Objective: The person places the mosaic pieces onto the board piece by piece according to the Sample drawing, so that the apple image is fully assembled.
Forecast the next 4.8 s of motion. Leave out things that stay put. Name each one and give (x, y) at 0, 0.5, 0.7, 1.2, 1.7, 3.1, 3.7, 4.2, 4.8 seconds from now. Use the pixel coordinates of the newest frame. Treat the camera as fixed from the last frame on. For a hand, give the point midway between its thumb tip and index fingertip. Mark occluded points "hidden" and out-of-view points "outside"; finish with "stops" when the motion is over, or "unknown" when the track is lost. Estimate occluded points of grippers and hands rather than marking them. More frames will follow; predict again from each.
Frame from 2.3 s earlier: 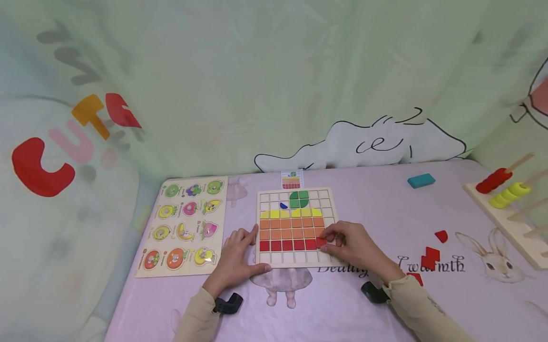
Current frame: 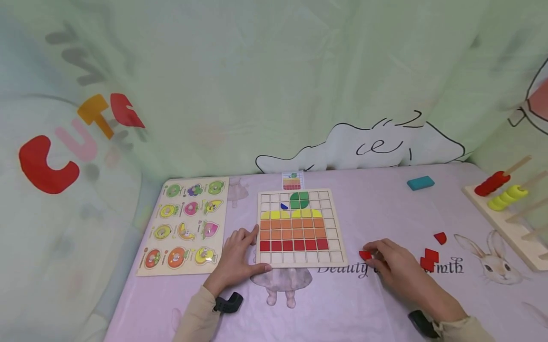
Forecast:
red quarter-circle tile: (366, 255) (338, 240) (311, 242) (266, 256) stops
red square tile: (388, 267) (388, 267) (388, 267) (388, 267) (388, 267) (388, 271) (379, 260) (301, 249) (276, 257)
right hand: (376, 257) (349, 242) (324, 243) (279, 256) (279, 257) (395, 268) (382, 259) (315, 252) (292, 259)

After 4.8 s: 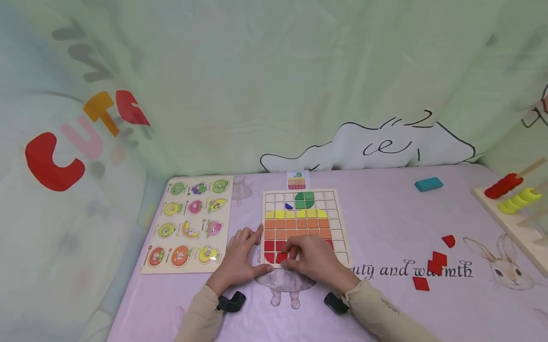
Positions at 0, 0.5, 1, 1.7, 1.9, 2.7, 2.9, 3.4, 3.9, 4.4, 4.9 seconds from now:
red square tile: (420, 283) (420, 283) (417, 274) (414, 262) (391, 247) (292, 257) stops
red square tile: (439, 258) (439, 258) (439, 258) (439, 258) (439, 258) (439, 258) (439, 258) (439, 258) (440, 259) (441, 260) (402, 237)
right hand: (296, 259) (310, 254) (411, 268) (414, 262) (395, 247) (303, 260) (304, 258) (312, 258) (425, 249) (447, 259) (411, 239)

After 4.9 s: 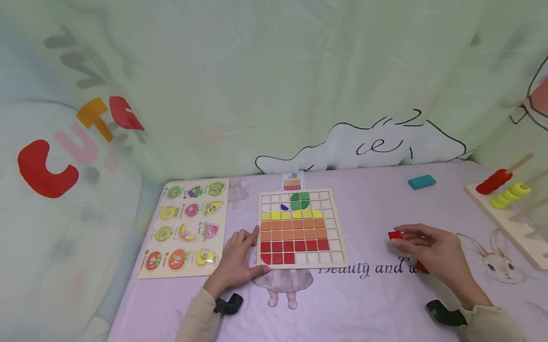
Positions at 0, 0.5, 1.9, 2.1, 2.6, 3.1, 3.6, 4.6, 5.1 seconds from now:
red square tile: (396, 235) (312, 252) (301, 258) stops
red square tile: (422, 267) (422, 267) hidden (425, 263) (409, 250) (331, 245) (314, 257) stops
right hand: (405, 236) (328, 253) (406, 252) (427, 261) (408, 249) (344, 246) (327, 259) (424, 222) (448, 229)

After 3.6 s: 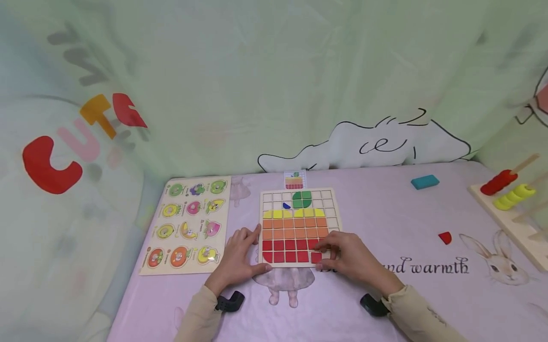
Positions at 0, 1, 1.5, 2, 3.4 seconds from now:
red quarter-circle tile: (445, 237) hidden hidden (447, 235) (326, 255)
right hand: (328, 258) (427, 222) (451, 229) (457, 237) (341, 251)

